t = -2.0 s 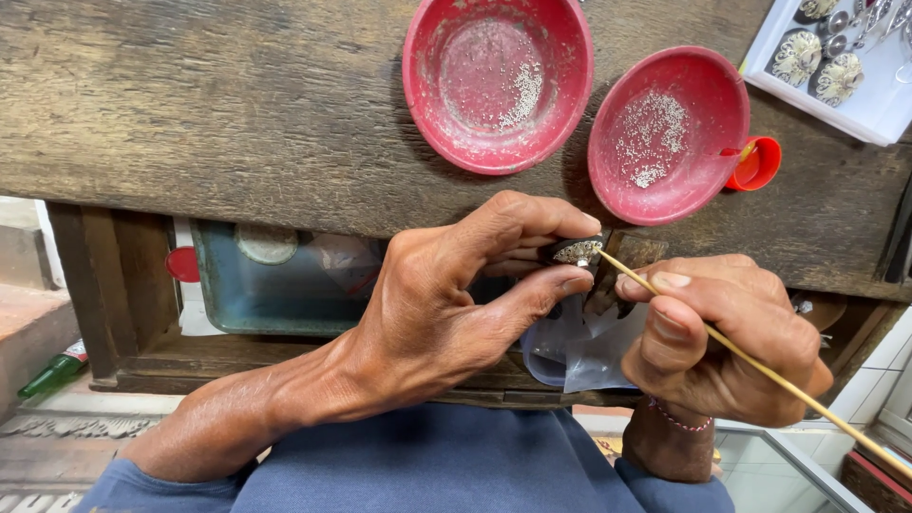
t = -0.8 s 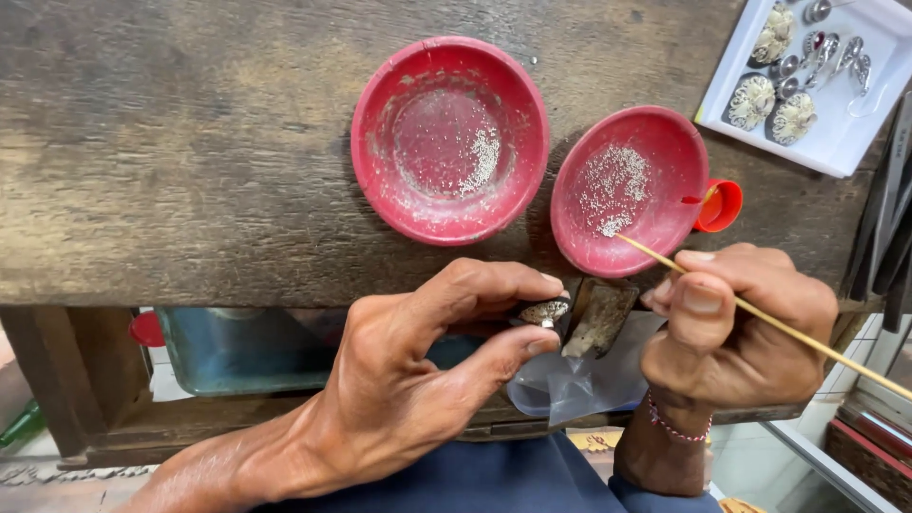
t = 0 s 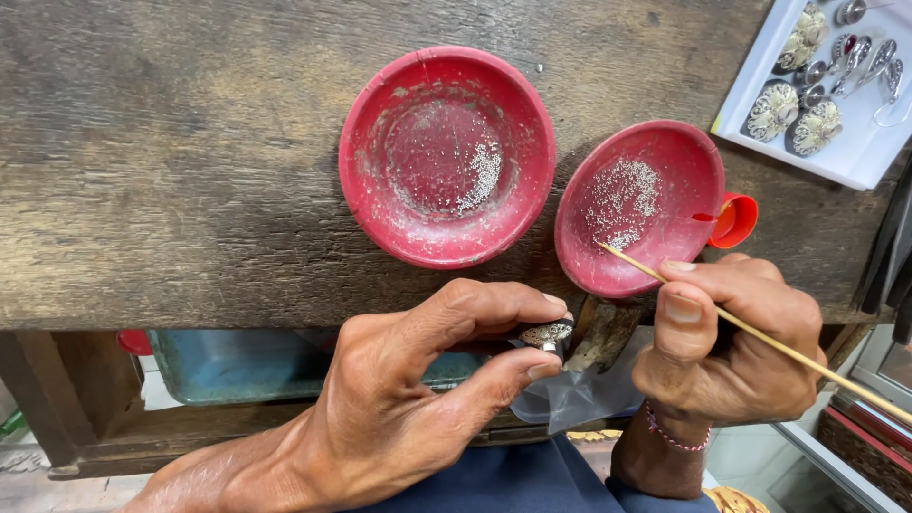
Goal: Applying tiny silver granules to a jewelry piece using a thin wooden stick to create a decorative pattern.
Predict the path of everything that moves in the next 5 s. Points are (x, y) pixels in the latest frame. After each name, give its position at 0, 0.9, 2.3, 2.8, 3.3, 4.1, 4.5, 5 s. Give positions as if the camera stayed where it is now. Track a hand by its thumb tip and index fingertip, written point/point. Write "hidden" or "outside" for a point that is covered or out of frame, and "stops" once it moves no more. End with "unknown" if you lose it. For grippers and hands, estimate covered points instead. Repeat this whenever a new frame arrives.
oval black and silver jewelry piece: (546, 333) (546, 331) (548, 353) stops
thin wooden stick: (758, 333) (766, 334) (746, 373) (746, 374) (742, 373) (741, 375) (738, 374) (770, 378)
left hand: (549, 367)/(553, 311) (548, 366)/(552, 310) (551, 381)/(565, 326) (551, 381)/(563, 330) (551, 383)/(565, 330) (549, 383)/(563, 330) (553, 384)/(563, 330) (551, 384)/(547, 321)
right hand: (686, 284)/(685, 273) (693, 283)/(691, 271) (687, 347)/(668, 329) (688, 350)/(668, 326) (682, 350)/(664, 327) (682, 351)/(666, 328) (684, 354)/(666, 329) (718, 340)/(695, 311)

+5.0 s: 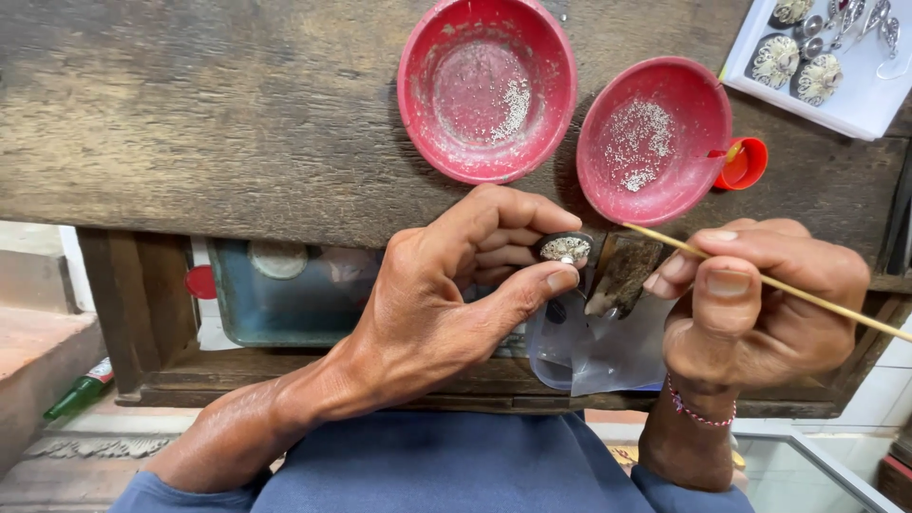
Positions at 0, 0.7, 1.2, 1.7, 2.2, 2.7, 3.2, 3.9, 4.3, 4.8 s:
thin wooden stick: (777, 284) (794, 312) (794, 316) (864, 309) (846, 301) (839, 297) (834, 292) (827, 295) (827, 295) (829, 287)
left hand: (570, 280)/(567, 225) (571, 284)/(566, 214) (565, 290)/(571, 211) (576, 287)/(575, 220) (582, 295)/(568, 221) (578, 293)/(574, 210) (576, 289)/(576, 215) (567, 286)/(570, 230) (551, 284)/(568, 233) (576, 293)/(567, 221)
right hand: (725, 246)/(706, 237) (767, 227)/(777, 222) (772, 232)/(773, 228) (843, 225)/(838, 206) (822, 220)/(828, 202) (815, 218)/(822, 205) (809, 220)/(817, 202) (799, 216)/(801, 206) (801, 217)/(804, 203) (802, 215)/(809, 202)

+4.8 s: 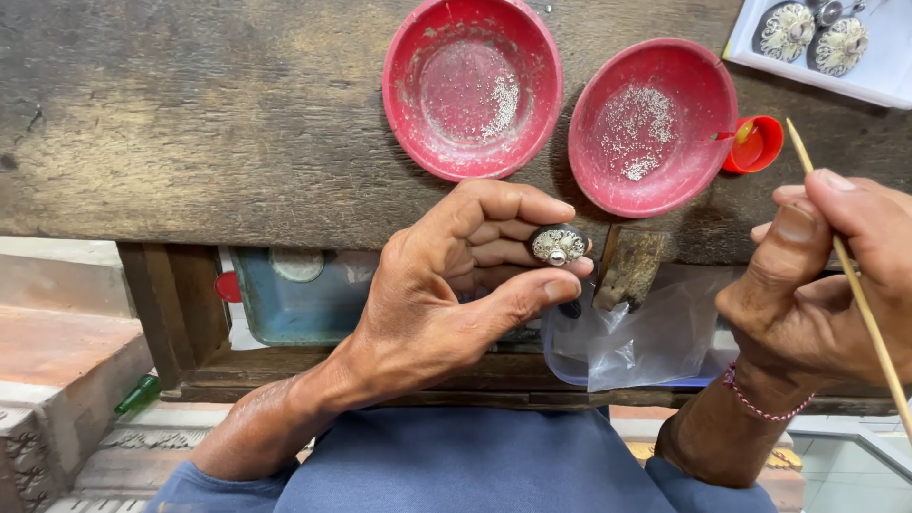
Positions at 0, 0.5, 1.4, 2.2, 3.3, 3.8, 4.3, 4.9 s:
thin wooden stick: (852, 276) (856, 277) (855, 278) outside outside (832, 291) (768, 313) (763, 333)
left hand: (570, 291)/(558, 218) (560, 274)/(554, 219) (566, 281)/(549, 228) (568, 290)/(554, 235) (569, 292)/(563, 230) (569, 281)/(563, 222) stops
right hand: (819, 199)/(827, 185) (824, 201)/(831, 183) (817, 195)/(827, 177) outside (852, 157)/(842, 163) (810, 283)/(811, 260) (689, 278)/(684, 256) (671, 286)/(664, 259)

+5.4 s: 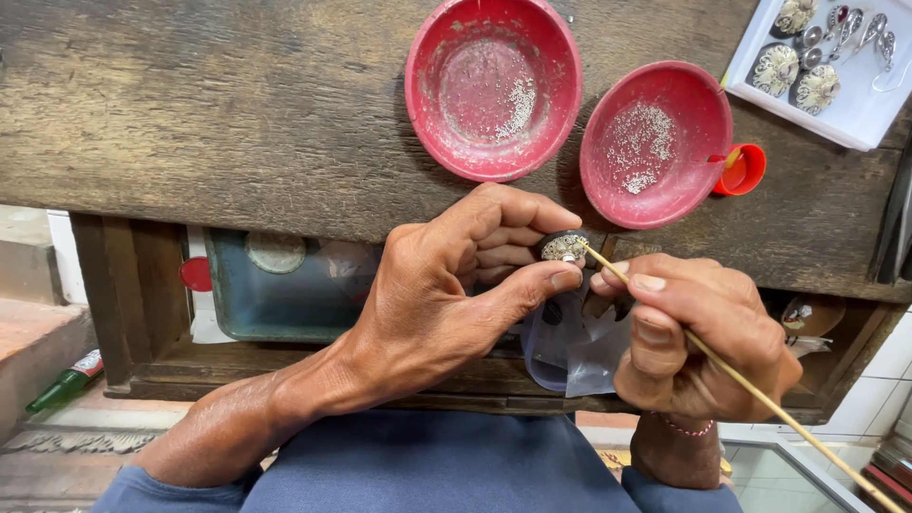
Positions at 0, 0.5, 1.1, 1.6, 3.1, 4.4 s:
thin wooden stick: (735, 375) (733, 375) (905, 250) (899, 247) (760, 293) (770, 268)
right hand: (655, 306)/(640, 286) (671, 311)/(652, 295) (855, 199)/(845, 201) (832, 187)/(820, 189) (707, 268)/(686, 263) (714, 240)/(667, 269)

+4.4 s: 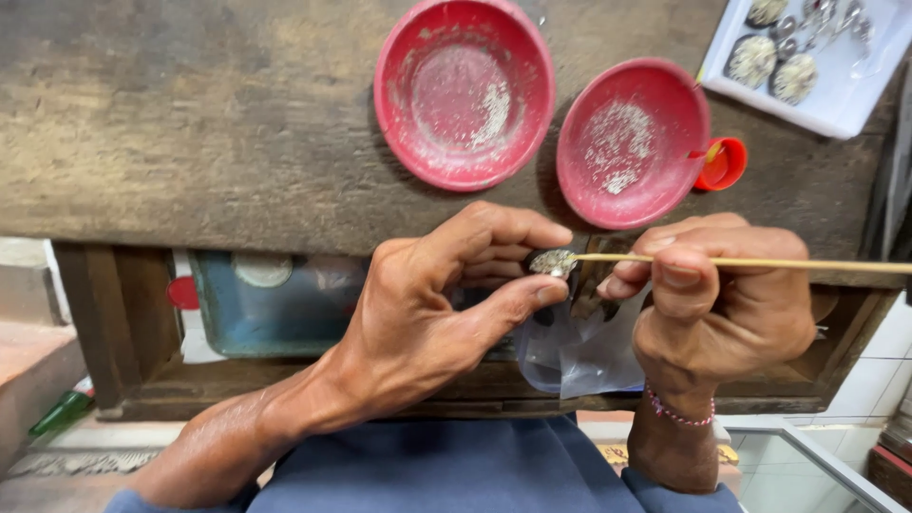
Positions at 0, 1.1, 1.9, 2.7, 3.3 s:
thin wooden stick: (748, 264) (691, 265) (786, 267) (761, 249) (763, 251)
right hand: (690, 238)/(649, 267) (662, 221)/(645, 196) (724, 211)/(730, 199) (681, 214)/(693, 208) (678, 215)/(690, 209)

